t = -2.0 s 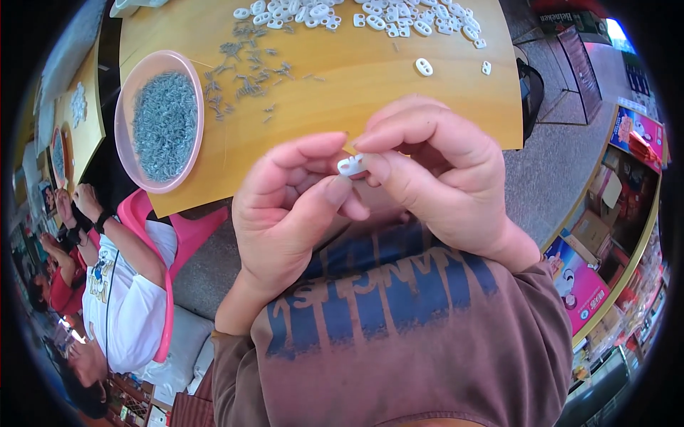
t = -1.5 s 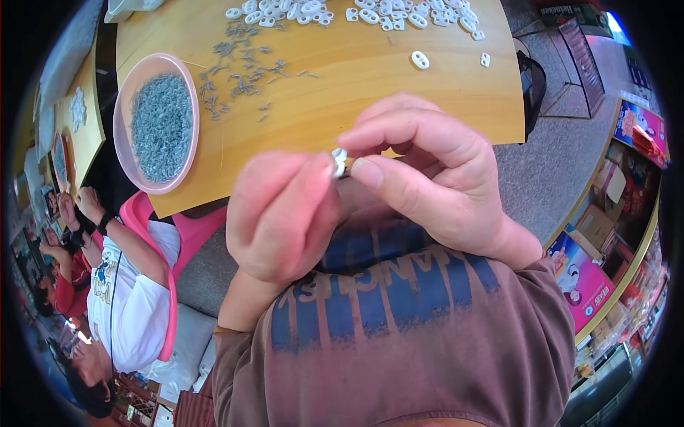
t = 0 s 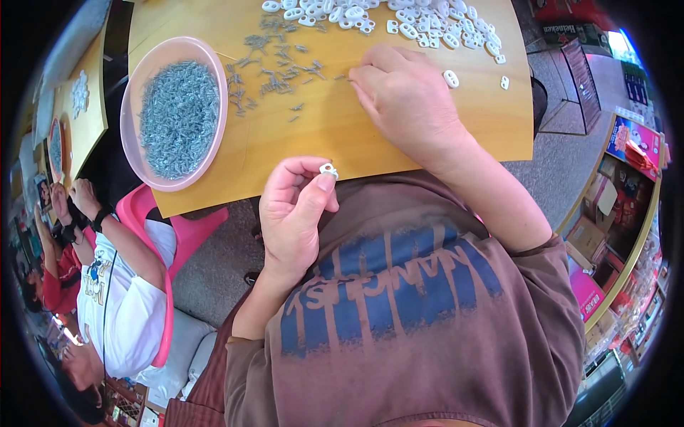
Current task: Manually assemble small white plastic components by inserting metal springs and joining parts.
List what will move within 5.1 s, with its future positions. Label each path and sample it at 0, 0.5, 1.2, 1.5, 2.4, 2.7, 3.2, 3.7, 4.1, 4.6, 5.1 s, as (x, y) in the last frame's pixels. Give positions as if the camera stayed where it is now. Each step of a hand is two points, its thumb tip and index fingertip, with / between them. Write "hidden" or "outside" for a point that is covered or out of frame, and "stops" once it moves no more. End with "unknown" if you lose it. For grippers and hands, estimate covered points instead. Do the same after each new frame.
white plastic cord-lock insert: (328, 171) (322, 169) (319, 149) (352, 154) (353, 148) (352, 150) (353, 149) (362, 162) (368, 157) (356, 154) (354, 151)
small metal spring: (353, 88) (357, 104) (365, 139) (383, 137) (380, 141) (381, 145) (381, 148) (388, 151) (393, 153) (382, 150) (370, 145)
left hand: (326, 178)/(325, 164) (319, 173)/(319, 159) (311, 157)/(307, 128) (345, 165)/(338, 130) (349, 161)/(333, 127) (352, 161)/(334, 130) (357, 163)/(338, 134) (366, 183)/(351, 153) (365, 177)/(349, 144) (353, 167)/(344, 145) (349, 161)/(341, 136)
right hand: (369, 85)/(367, 78) (364, 84)/(359, 78) (375, 139)/(381, 102) (390, 144)/(371, 107) (395, 137)/(371, 127) (395, 140)/(370, 134) (393, 141)/(371, 140) (396, 151)/(375, 154) (415, 149)/(393, 137) (393, 161)/(385, 158) (457, 79)/(461, 64)

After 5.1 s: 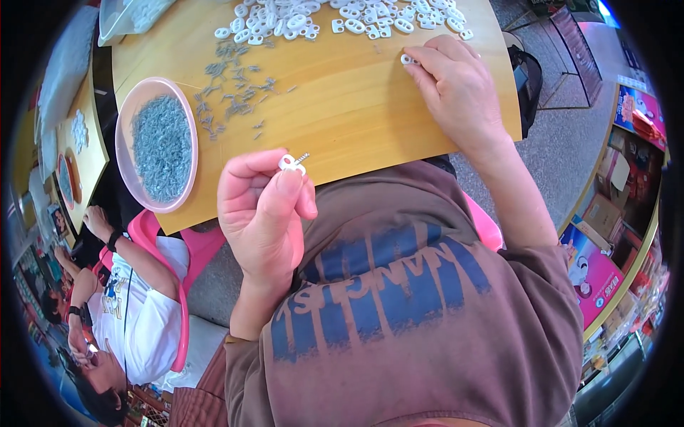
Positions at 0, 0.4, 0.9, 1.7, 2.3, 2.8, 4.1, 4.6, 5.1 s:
white plastic cord-lock insert: (292, 165) (296, 171) (324, 174) (345, 176) (344, 177) (348, 175) (338, 161) (339, 168) (344, 172)
small metal spring: (302, 158) (306, 164) (342, 173) (359, 178) (359, 179) hidden hidden hidden hidden
white oval cord-lock housing: (408, 60) (406, 62) (384, 145) (372, 180) (373, 179) (366, 175) (360, 162) (354, 162) (355, 157)
left hand: (287, 176)/(279, 153) (291, 182)/(280, 158) (317, 181)/(303, 154) (342, 183)/(331, 157) (341, 181)/(331, 157) (344, 181)/(334, 157) (332, 178)/(322, 149) (330, 185)/(320, 153) (341, 193)/(323, 162)
right hand: (417, 65)/(418, 48) (410, 70)/(412, 66) (404, 144)/(378, 122) (392, 179)/(373, 160) (387, 179)/(367, 166) (376, 182)/(362, 152) (373, 185)/(353, 140) (369, 181)/(346, 143) (372, 178)/(340, 143)

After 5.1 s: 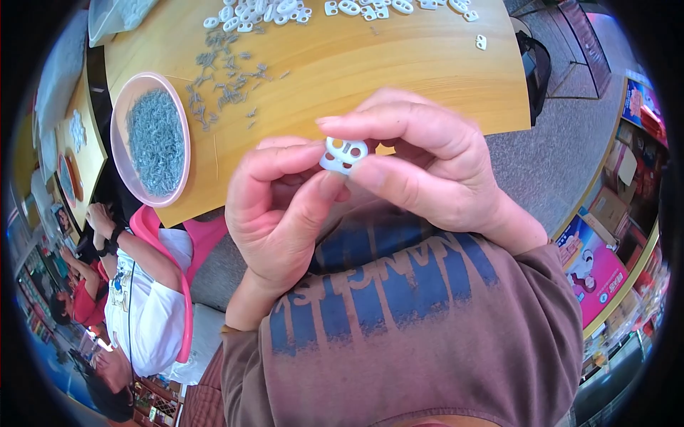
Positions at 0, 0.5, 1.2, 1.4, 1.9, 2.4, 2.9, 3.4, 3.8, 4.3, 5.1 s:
white plastic cord-lock insert: (336, 163) (345, 173) (343, 175) (347, 190) (342, 192) (340, 195) (338, 196) (339, 198) (340, 148) hidden hidden
white oval cord-lock housing: (346, 148) (349, 152) (345, 158) (349, 171) (342, 173) (341, 180) (338, 190) (339, 187) (345, 150) hidden hidden
left hand: (333, 186)/(313, 153) (349, 183)/(319, 135) (353, 191)/(323, 137) (352, 207)/(322, 148) (347, 216)/(315, 150) (343, 214)/(315, 162) (333, 210)/(320, 177) (339, 215)/(310, 173) (333, 153)/(333, 127) unknown
right hand: (366, 171)/(330, 132) (371, 166)/(346, 128) (367, 172)/(355, 143) (373, 211)/(357, 160) (367, 208)/(348, 163) (363, 205)/(344, 169) (356, 203)/(337, 181) (364, 209)/(340, 174) (364, 176)/(340, 129) (375, 121)/(365, 103) (372, 183)/(390, 167)

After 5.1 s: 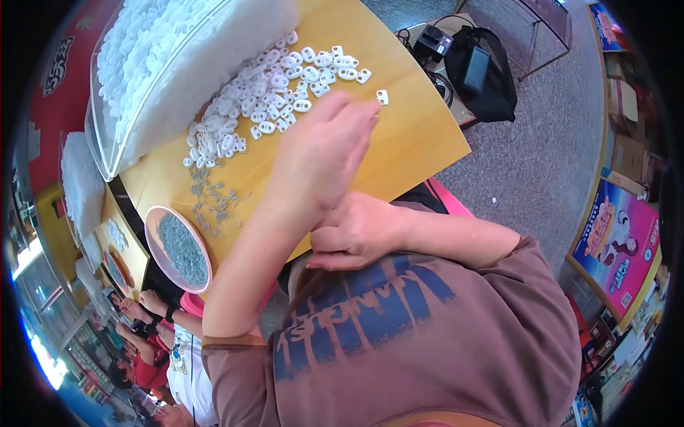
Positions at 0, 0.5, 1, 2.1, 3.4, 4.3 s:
white plastic cord-lock insert: (383, 97) (325, 162) (263, 241) (287, 264) (239, 266) (243, 270)
small metal spring: hidden hidden hidden (245, 195) (243, 272) (247, 274)
left hand: (359, 128)/(366, 105) (375, 112)/(378, 104) (252, 245)/(254, 224) (285, 270)/(285, 260) (234, 274)/(228, 256) (242, 277)/(234, 262)
right hand: (318, 263)/(333, 245) (319, 256)/(327, 243) (299, 243)/(283, 224) (257, 191)/(246, 185) (246, 274)/(223, 240) (252, 273)/(229, 249)

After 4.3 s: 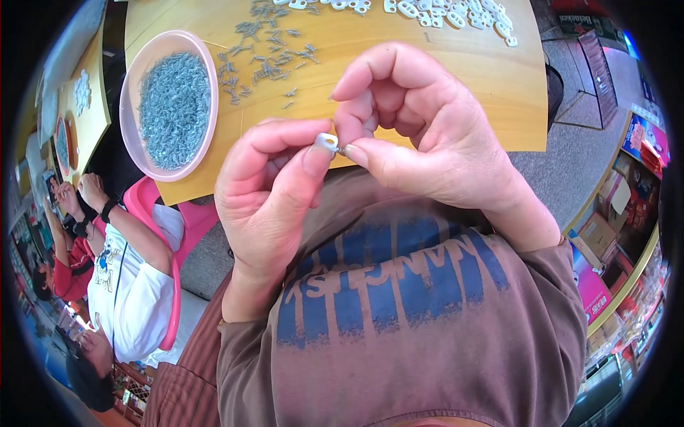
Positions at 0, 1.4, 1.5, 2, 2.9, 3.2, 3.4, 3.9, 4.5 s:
white plastic cord-lock insert: (326, 144) (327, 141) (326, 139) (332, 132) (348, 146) (337, 143) (324, 131) (325, 135) (326, 139)
small metal spring: (342, 152) hidden hidden (351, 135) (351, 143) (351, 146) (337, 134) (339, 137) (342, 142)
left hand: (319, 156)/(315, 126) (323, 160)/(314, 136) (321, 157)/(313, 133) (316, 141)/(315, 112) (338, 157)/(336, 136) (327, 148)/(327, 133) (314, 135)/(316, 117) unknown
right hand: (358, 152)/(340, 96) (352, 155)/(347, 123) (351, 154)/(347, 121) (370, 161)/(366, 110) (373, 149)/(381, 147) (373, 141)/(377, 136) (409, 44)/(410, 26) (421, 23)/(416, 16) (405, 50)/(395, 36)

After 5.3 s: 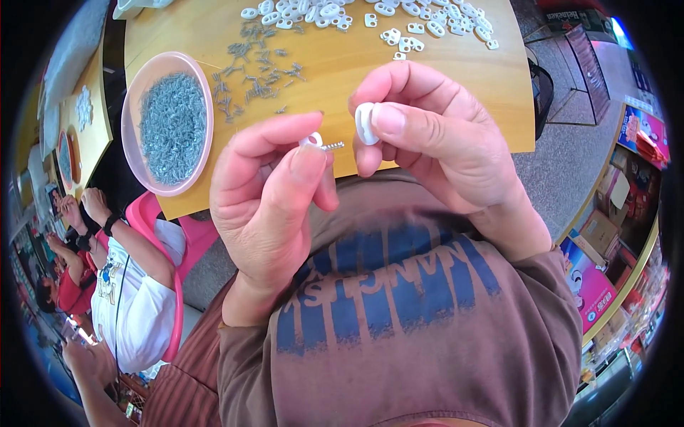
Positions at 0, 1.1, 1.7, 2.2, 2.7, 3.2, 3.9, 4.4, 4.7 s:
white plastic cord-lock insert: (312, 142) (327, 143) (332, 158) (337, 166) (337, 170) (354, 175) (350, 186) stops
white oval cord-lock housing: (367, 124) (356, 141) (359, 145) (363, 153) (358, 156) (371, 155) (364, 168) (366, 163) (365, 169)
left hand: (307, 156)/(304, 116) (329, 159)/(317, 126) (331, 176)/(320, 133) (331, 184)/(325, 144) (349, 184)/(325, 150) (352, 185)/(327, 142) (349, 215)/(320, 149) (348, 200)/(323, 143) (348, 201)/(326, 155)
right hand: (386, 108)/(363, 98) (372, 137)/(355, 120) (374, 155)/(349, 129) (380, 156)/(350, 133) (371, 173)/(343, 138) (375, 166)/(351, 131) (375, 204)/(351, 153) (376, 189)/(353, 145) (374, 191)/(351, 151)

